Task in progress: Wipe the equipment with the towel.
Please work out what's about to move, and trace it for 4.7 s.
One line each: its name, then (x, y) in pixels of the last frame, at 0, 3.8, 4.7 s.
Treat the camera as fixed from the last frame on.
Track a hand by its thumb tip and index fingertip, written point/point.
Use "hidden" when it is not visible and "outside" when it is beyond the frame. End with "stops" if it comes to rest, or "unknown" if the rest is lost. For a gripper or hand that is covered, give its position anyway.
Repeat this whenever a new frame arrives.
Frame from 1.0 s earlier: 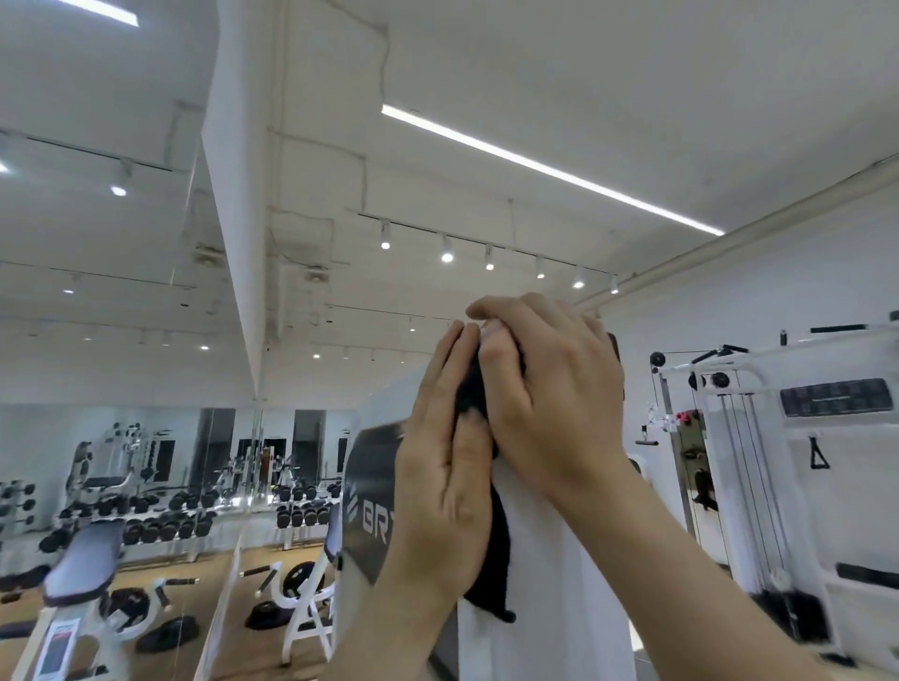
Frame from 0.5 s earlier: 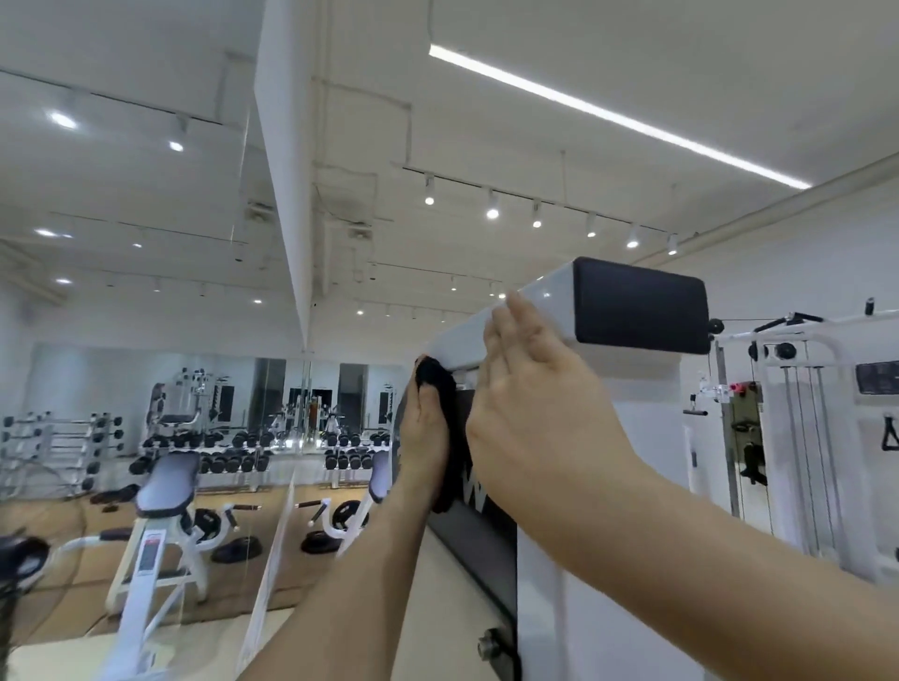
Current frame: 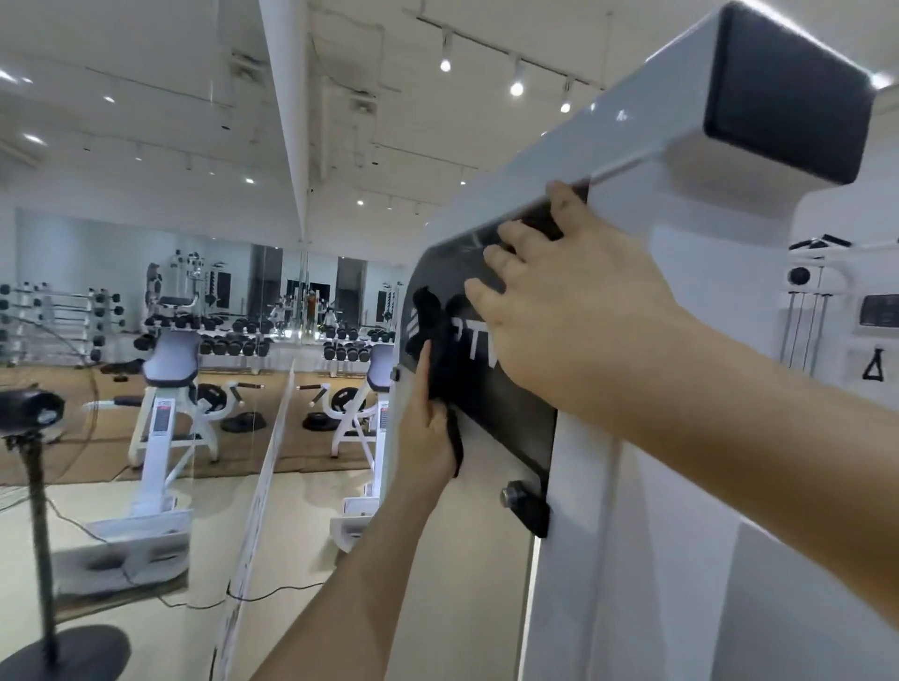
black towel: (444, 362) outside outside
left hand: (435, 400)/(425, 340) outside outside
right hand: (483, 322)/(475, 259) outside outside

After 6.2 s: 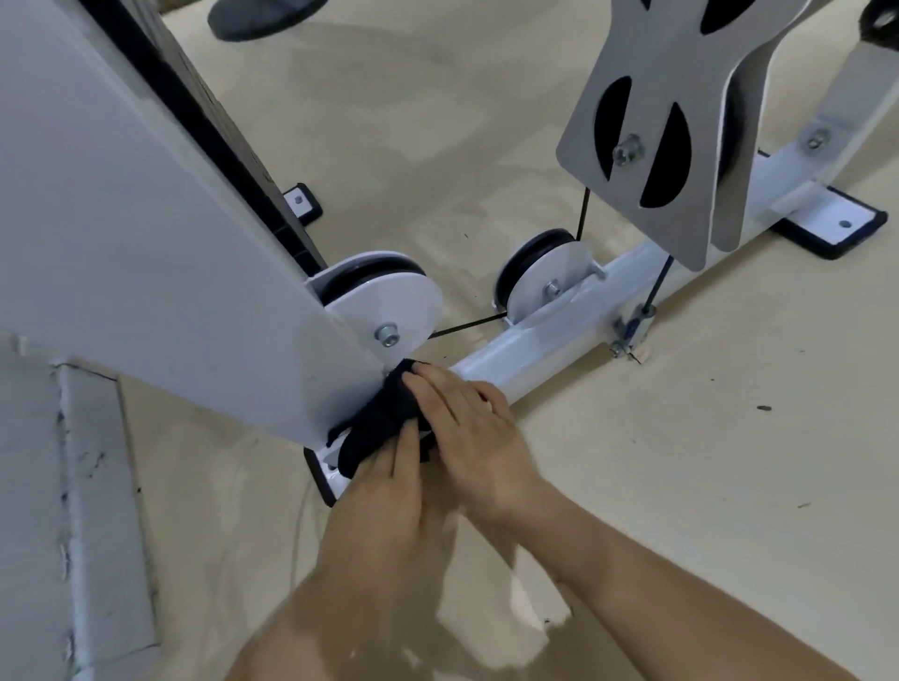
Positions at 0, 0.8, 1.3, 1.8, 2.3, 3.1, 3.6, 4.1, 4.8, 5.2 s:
black towel: (379, 418) (442, 453) (498, 394) (512, 487) (519, 361) (553, 362) (567, 388) (655, 345) (653, 309) (662, 311)
left hand: (416, 478)/(405, 401) (468, 492)/(453, 490) (489, 392)/(493, 364) (480, 436)/(500, 393) (424, 431)/(429, 379) (492, 430)/(507, 405) (532, 406)/(556, 357) (654, 319)/(645, 300) (630, 321)/(633, 312) (648, 317)/(638, 320)
right hand: (433, 419)/(412, 368) (483, 480)/(464, 465) (507, 421)/(515, 357) (481, 397)/(490, 378) (437, 414)/(419, 369) (505, 411)/(483, 387) (569, 383)/(580, 367) (664, 330)/(657, 311) (696, 288)/(670, 252) (688, 287)/(669, 249)

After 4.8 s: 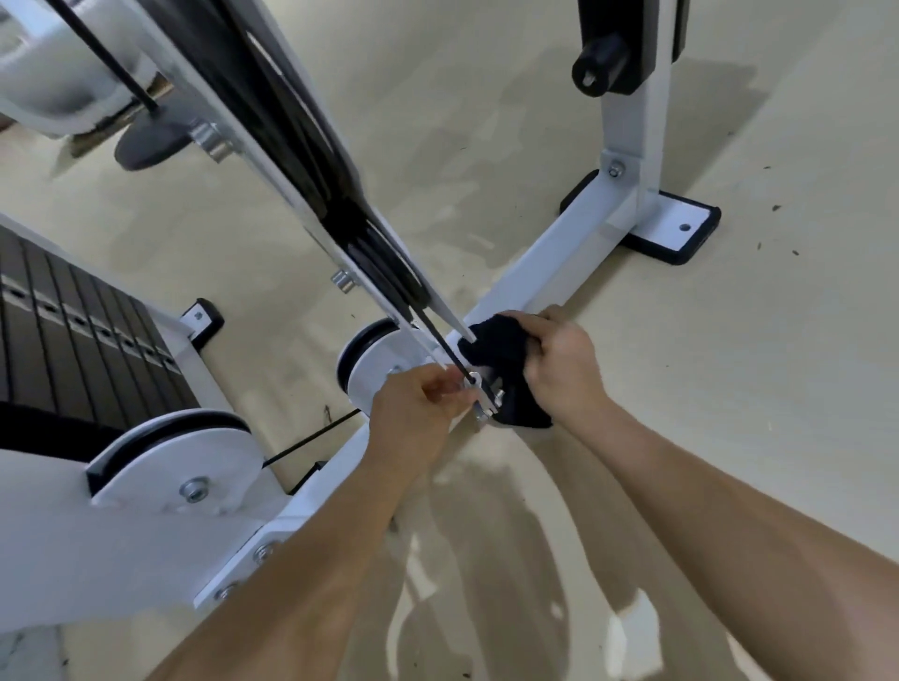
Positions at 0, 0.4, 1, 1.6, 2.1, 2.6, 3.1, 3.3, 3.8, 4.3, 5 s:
black towel: (503, 365) (512, 365) (503, 383) (126, 332) (258, 224) (231, 180) (357, 246) (323, 278) (264, 173) (323, 245) (295, 227)
white hourglass-shaped double pulley block: (309, 190) (309, 190) (309, 190) (309, 190) (322, 142) (332, 158) (322, 109) (336, 161) (387, 161) (371, 174) (360, 184)
left hand: (471, 390)/(468, 382) (481, 384)/(476, 387) (396, 407)/(394, 358) (65, 294)/(71, 291) (74, 15)/(59, 58) outside (264, 128)/(222, 120) (227, 179)/(177, 147) (235, 98)/(178, 60) (253, 183)/(246, 154) (265, 195)/(243, 146)
right hand: (536, 337)/(504, 308) (528, 337)/(502, 305) (506, 359)/(490, 341) (118, 89)/outside (82, 40)/(35, 12) (101, 11)/outside outside outside outside outside (175, 20)/outside

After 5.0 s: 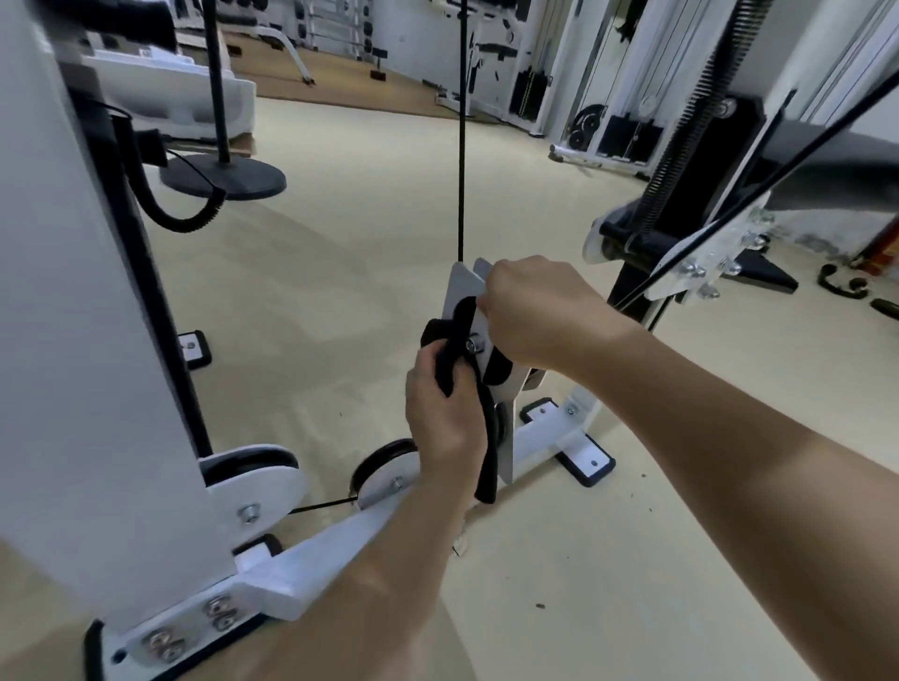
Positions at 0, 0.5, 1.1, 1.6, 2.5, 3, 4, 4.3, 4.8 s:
black towel: (468, 386) (461, 405) (455, 381) (461, 408) (493, 473) (472, 464) (508, 392) (443, 313) (517, 367)
white hourglass-shaped double pulley block: (494, 376) (487, 381) (485, 382) (478, 378) (488, 374) (474, 379) (491, 349) (492, 380) (491, 334)
left hand: (461, 364)/(466, 340) (432, 368)/(436, 358) (444, 356)/(437, 333) (422, 380)/(425, 365) (499, 458)/(488, 433) (439, 457)/(423, 420) (466, 356)/(457, 316) (446, 293)/(415, 266) (510, 379)/(522, 359)
right hand: (491, 300)/(512, 303) (491, 302)/(491, 301) (483, 311)/(497, 246) (460, 283)/(493, 280) (477, 277)/(511, 275) (469, 280)/(500, 272) (474, 278)/(503, 283) (466, 258)/(488, 288) (504, 242)/(503, 275)

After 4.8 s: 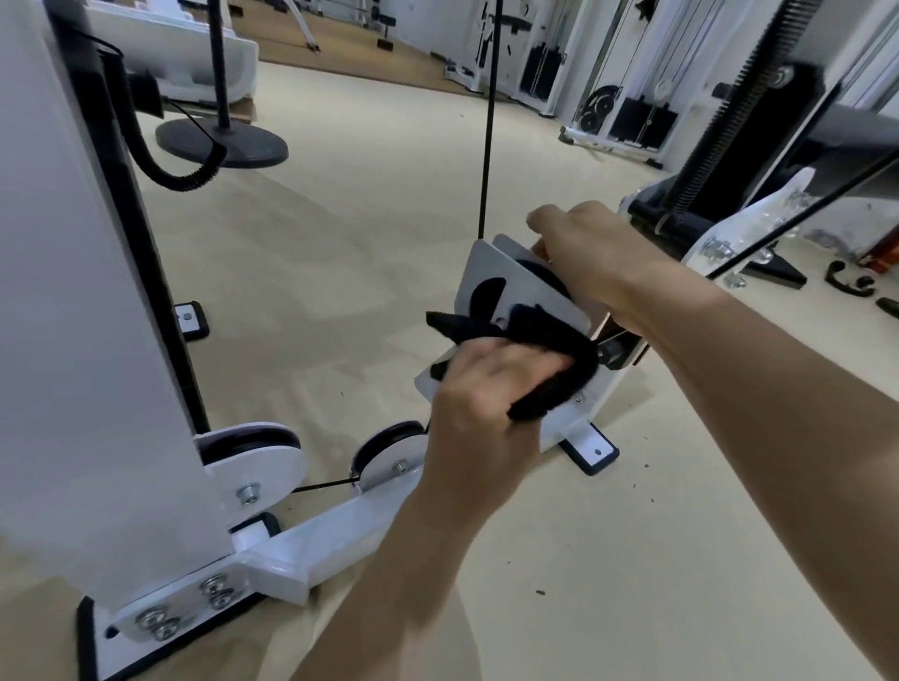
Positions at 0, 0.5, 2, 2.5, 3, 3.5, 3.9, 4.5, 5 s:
black towel: (541, 351) (511, 381) (696, 578) (599, 421) (561, 309) (521, 293) (499, 319) (546, 327) (520, 341)
white hourglass-shaped double pulley block: (508, 316) (493, 341) (498, 368) (532, 327) (499, 337) (507, 341) (501, 342) (497, 318) (467, 348)
left hand: (533, 364)/(548, 343) (506, 396)/(511, 361) (671, 396)/(687, 443) (614, 348)/(527, 267) (552, 338)/(574, 311) (551, 333)/(585, 303) (547, 330)/(563, 317) (548, 324)/(556, 308) (543, 361)/(492, 282)
right hand: (531, 215)/(527, 252) (483, 245)/(519, 283) (665, 491)/(651, 503) (606, 384)/(605, 402) (562, 316)/(576, 259) (536, 307)/(520, 279) (506, 343)/(492, 303) (549, 366)/(537, 351) (509, 369)/(512, 355)

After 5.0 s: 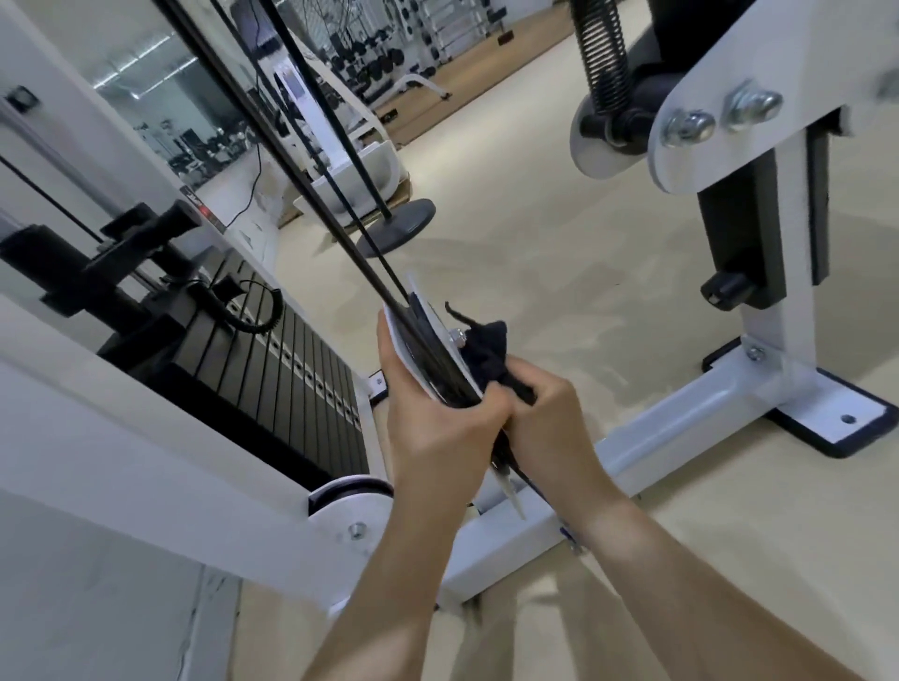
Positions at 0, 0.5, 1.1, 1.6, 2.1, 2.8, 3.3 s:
black towel: (487, 358) (514, 375) (499, 338) (490, 359) (507, 394) (517, 376) (564, 451)
white hourglass-shaped double pulley block: (449, 379) (469, 373) (440, 355) (433, 347) (439, 366) (445, 364) (452, 358)
left hand: (492, 380)/(423, 317) (467, 437)/(445, 364) (472, 362)/(479, 341) (518, 406)/(477, 347) (494, 388)/(483, 345) (516, 445)/(506, 442) (518, 440)/(513, 438)
right hand: (495, 388)/(468, 381) (535, 408)/(493, 348) (511, 372)/(477, 333) (527, 413)/(478, 391) (538, 421)/(498, 405) (506, 366)/(493, 380) (570, 458)/(559, 444)

